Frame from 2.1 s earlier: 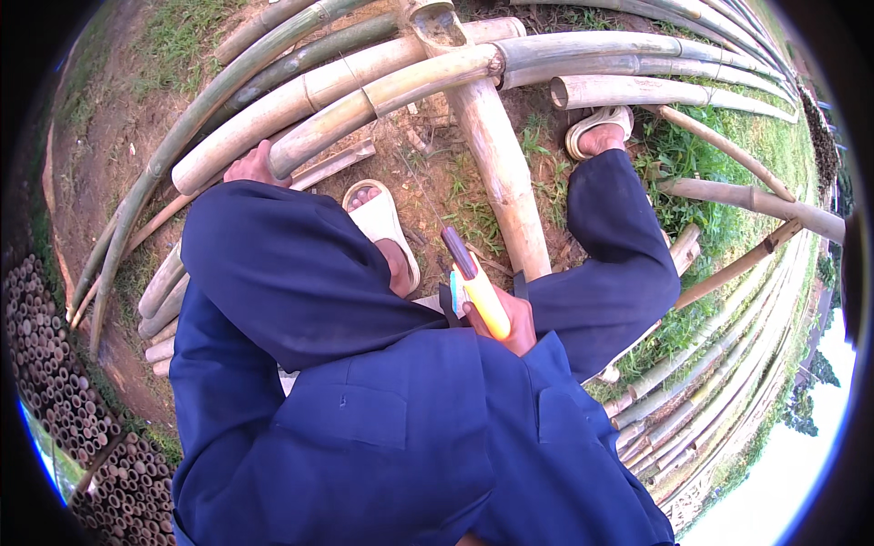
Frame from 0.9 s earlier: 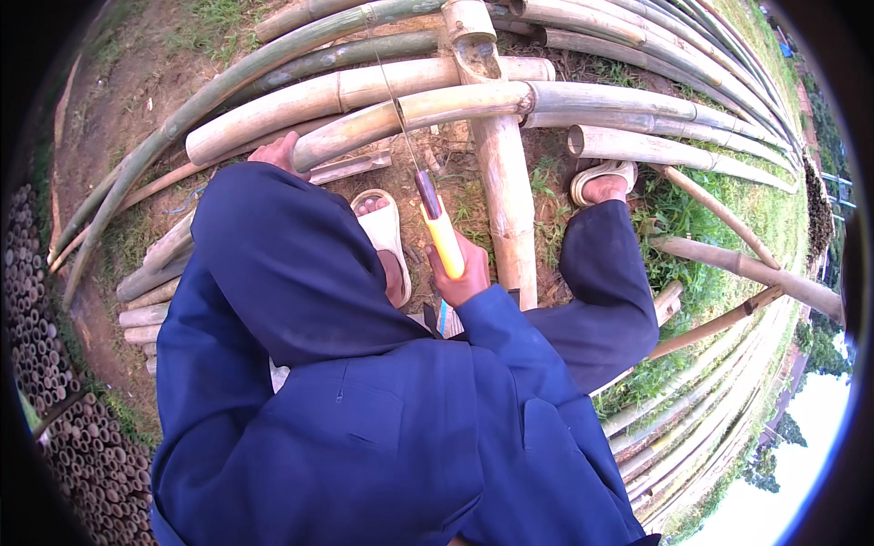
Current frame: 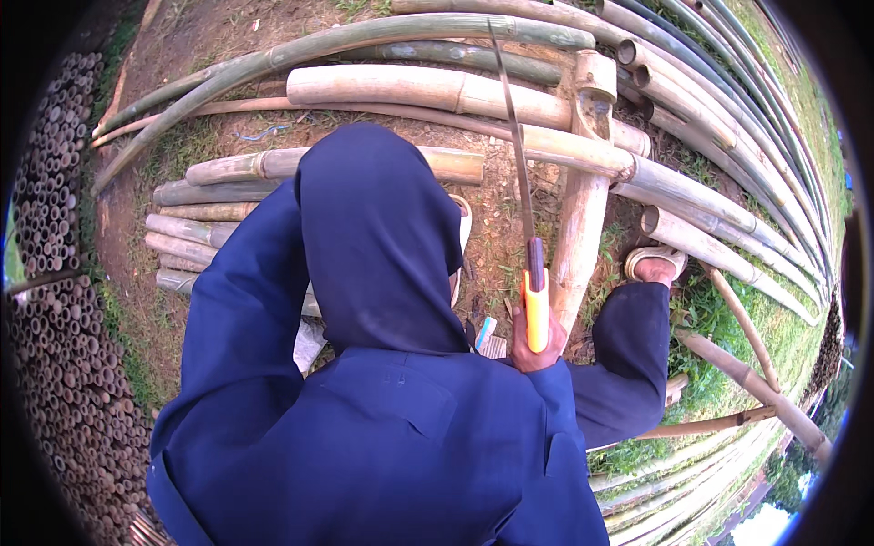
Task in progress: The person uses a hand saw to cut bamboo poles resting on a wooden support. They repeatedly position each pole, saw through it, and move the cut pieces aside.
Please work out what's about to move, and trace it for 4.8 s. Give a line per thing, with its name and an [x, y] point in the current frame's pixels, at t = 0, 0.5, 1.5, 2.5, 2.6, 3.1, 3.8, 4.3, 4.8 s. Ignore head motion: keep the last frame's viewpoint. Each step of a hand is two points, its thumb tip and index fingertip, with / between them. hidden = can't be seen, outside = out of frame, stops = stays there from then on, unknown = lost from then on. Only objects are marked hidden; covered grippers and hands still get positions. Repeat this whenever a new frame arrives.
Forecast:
hand saw with yellow-orange handle: [530, 229] [643, 222] [707, 405] [630, 449] [628, 447] [603, 412] [653, 360] hidden hidden
short tan bamboo section: [289, 164] [217, 186] hidden hidden hidden hidden hidden hidden [213, 214]
long grey-green bamboo pole with yellow band: [717, 205] [717, 205] [717, 205] [762, 261] [761, 261] [754, 243] [759, 243] [730, 195] [633, 171]
left hand: [377, 163]/[380, 131] [280, 205]/[288, 166] [552, 89]/[550, 55] [536, 190]/[547, 169] [535, 190]/[545, 171] [526, 171]/[529, 140] [543, 180]/[551, 140] [363, 113]/[374, 72] [221, 155]/[221, 129]
right hand: [518, 308]/[523, 298] [592, 330]/[615, 305] [651, 454]/[672, 448] [578, 479]/[586, 479] [573, 477]/[579, 478] [554, 429]/[561, 428] [543, 385]/[553, 387] [556, 400]/[567, 402] [608, 410]/[619, 413]

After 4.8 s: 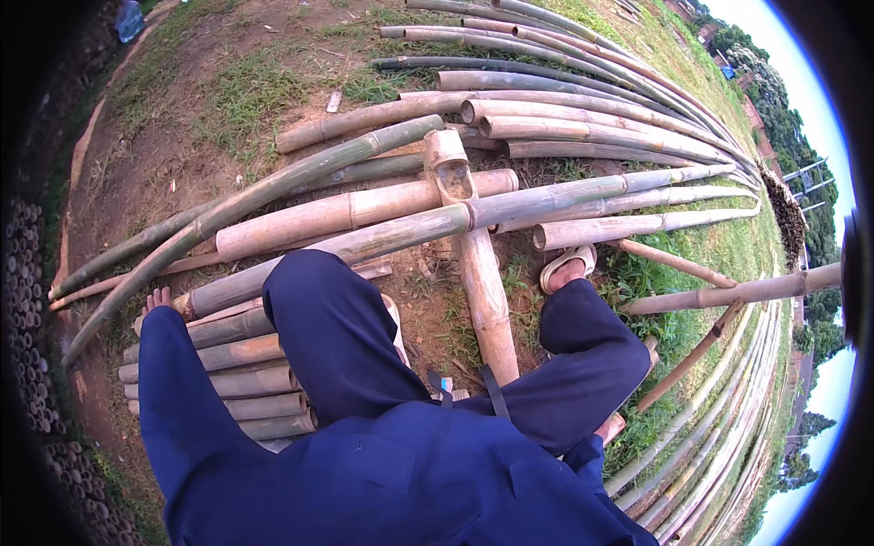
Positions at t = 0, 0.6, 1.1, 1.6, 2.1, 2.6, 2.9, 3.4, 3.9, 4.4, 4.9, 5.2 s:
long grey-green bamboo pole with yellow band: [498, 207] [485, 222] stops
long green bamboo pole: [246, 202] [239, 207] [273, 199] [262, 204] [261, 250] [289, 270] [293, 234] [260, 153] [277, 156] stops
thin pale split bamboo strip: [198, 262] [198, 262] [198, 262] [198, 262] [198, 262] [198, 262] [198, 262] [198, 262] [198, 262] [198, 262] [186, 276] [253, 284]
left hand: [174, 316]/[168, 292] [277, 213]/[265, 182] [277, 210]/[271, 178] [268, 211]/[263, 176] [274, 259]/[241, 222] [177, 297]/[190, 289] [185, 247]/[198, 242] [197, 268]/[179, 254] [311, 244]/[309, 232] [223, 247]/[207, 244] [214, 296]/[208, 270] [217, 295]/[211, 274]
right hand: [596, 402]/[608, 399] [662, 337]/[678, 328] [650, 323]/[665, 307] [534, 194]/[537, 153] [480, 186]/[452, 141] [539, 202]/[527, 167] [541, 225]/[536, 185] [449, 125]/[436, 96] [480, 151]/[473, 135] [582, 267]/[580, 253] [583, 272]/[579, 261] [572, 268]/[568, 256]

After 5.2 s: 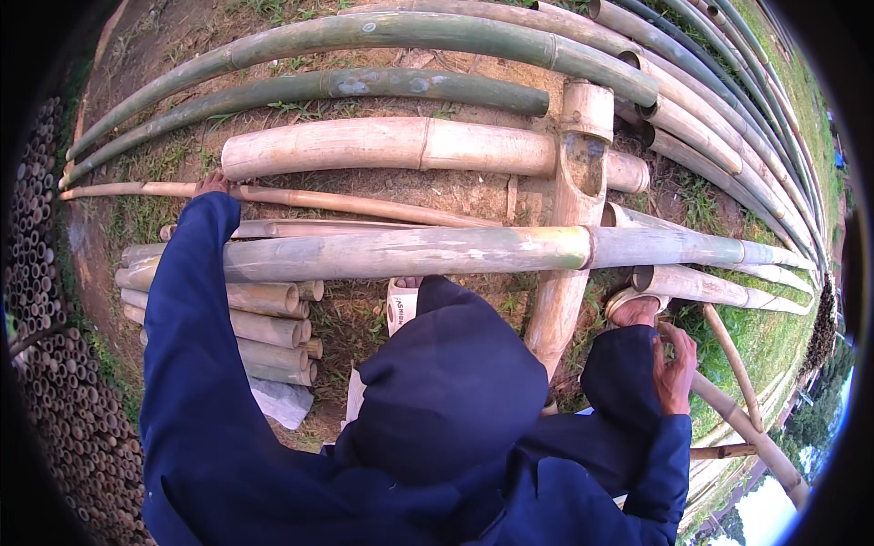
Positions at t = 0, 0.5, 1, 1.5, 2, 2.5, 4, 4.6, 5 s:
thin pale split bamboo strip: [273, 195] [249, 219] [249, 219] [214, 214] [344, 165] [501, 239] [335, 321] [396, 353] [379, 328]
thick short pale bamboo log: [437, 143] [435, 138] [423, 117] [436, 115] stops
left hand: [231, 192]/[229, 164] [229, 153]/[223, 152] [236, 122]/[235, 121] [309, 199]/[299, 195] [276, 167]/[282, 157] [444, 169]/[453, 143] [539, 234]/[534, 161] [353, 239]/[321, 208] [346, 237]/[313, 208]
right hand: [660, 339]/[664, 324] [638, 325]/[645, 304] [650, 334]/[659, 315] [646, 339]/[656, 321] [641, 343]/[653, 327] [615, 304]/[648, 281] [671, 255]/[669, 212] [653, 281]/[653, 249] [629, 264]/[629, 222]

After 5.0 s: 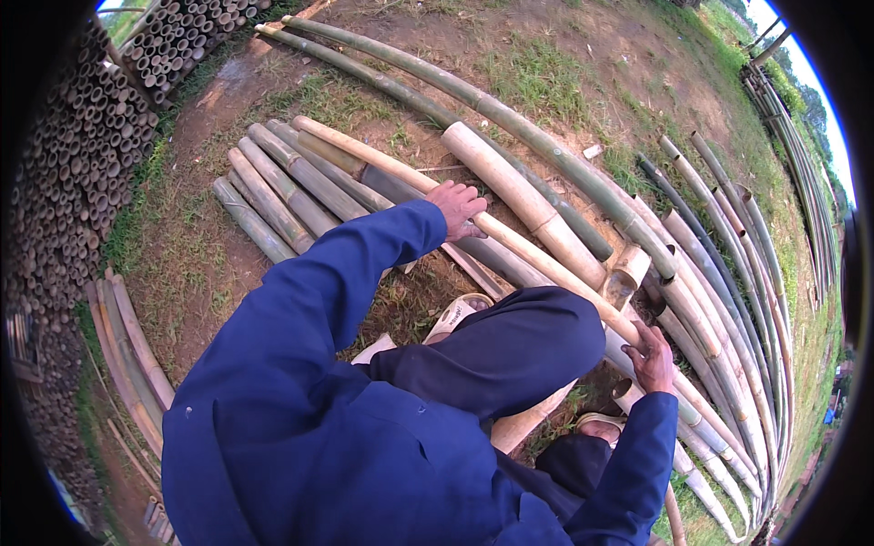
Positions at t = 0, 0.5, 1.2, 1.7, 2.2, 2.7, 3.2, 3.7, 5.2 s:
long grey-green bamboo pole with yellow band: [526, 276] [526, 276] [526, 276] [587, 330] [554, 286] [544, 279] [576, 289] [575, 281] [604, 305]
thin pale split bamboo strip: [530, 253] [541, 280] [579, 310] [590, 324] [541, 267] [551, 271] [547, 263] [536, 243] [516, 219]
left hand: [481, 239]/[477, 210] [465, 235]/[467, 210] [522, 281]/[546, 252] [547, 316]/[555, 290] [454, 227]/[473, 206] [391, 160]/[415, 144] [380, 153]/[404, 136] [385, 157]/[417, 138] [571, 302]/[576, 281]
right hand: [625, 352]/[634, 323] [600, 349]/[612, 324] [592, 336]/[605, 315] [590, 345]/[613, 322] [583, 332]/[605, 302] [582, 310]/[606, 274] [602, 310]/[605, 293] [603, 309]/[611, 288] [598, 325]/[614, 292]

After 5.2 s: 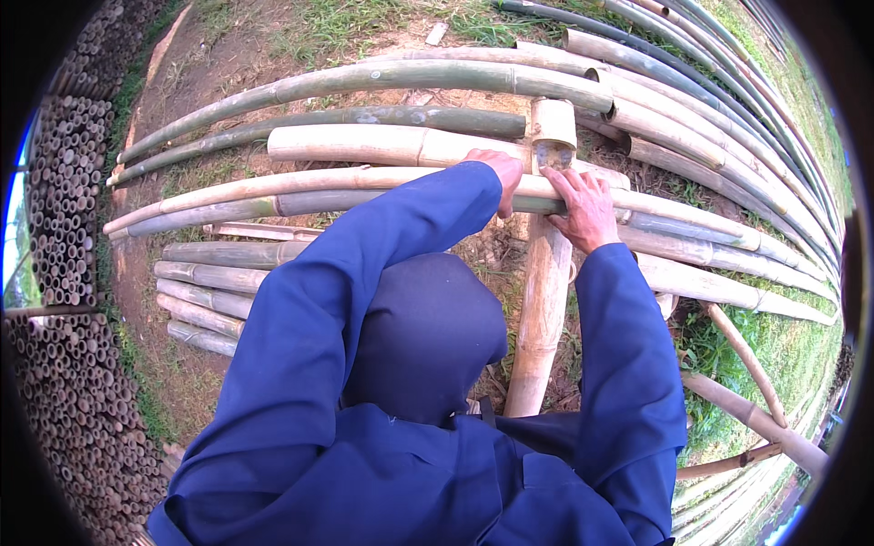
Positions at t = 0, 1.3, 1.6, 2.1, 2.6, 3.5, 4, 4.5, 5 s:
long grey-green bamboo pole with yellow band: [533, 205] [503, 212] [523, 211] [550, 216] [449, 204] [543, 183] [542, 183] [557, 192] [566, 205]
thin pale split bamboo strip: [382, 177] [397, 192] [401, 190] [343, 196] [281, 201] [354, 180] [357, 170] [371, 170] [330, 183]
left hand: [501, 217]/[494, 188] [297, 236]/[303, 186] [505, 228]/[508, 160] [521, 222]/[521, 199] [421, 218]/[422, 188] [368, 201]/[375, 160] [360, 193]/[367, 150] [368, 202]/[374, 156] [369, 208]/[375, 170]
right hand: [555, 216]/[547, 169] [527, 227]/[532, 178] [534, 221]/[536, 186] [555, 225]/[559, 179] [456, 214]/[456, 173] [593, 452]/[600, 446] [530, 431]/[533, 430] [602, 452]/[601, 453] [617, 135]/[627, 126]

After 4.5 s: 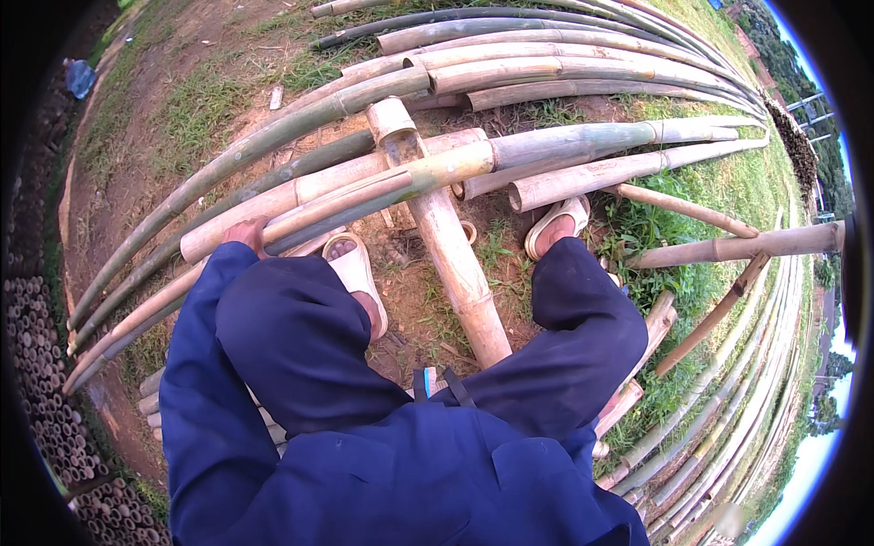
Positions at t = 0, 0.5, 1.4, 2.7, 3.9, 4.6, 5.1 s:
hand saw with yellow-orange handle: hidden hidden hidden [581, 351] [442, 218] [436, 239] [453, 282]
long green bamboo pole: [218, 171] [228, 172] [208, 146] [196, 160] stops
thin pale split bamboo strip: [268, 235] [239, 259] [260, 262] [252, 207] [257, 232] [261, 239] [272, 252]
left hand: [276, 262]/[266, 222] [278, 265]/[269, 232] [280, 273]/[270, 236] [256, 229]/[258, 201] [267, 260]/[261, 221] [272, 260]/[264, 220] [277, 265]/[270, 228]
right hand: [599, 370]/[600, 372] [443, 100]/[450, 89] [397, 28]/[375, 2] [517, 379]/[523, 375] [456, 292]/[462, 281] [448, 317]/[452, 301] [459, 342]/[463, 336]

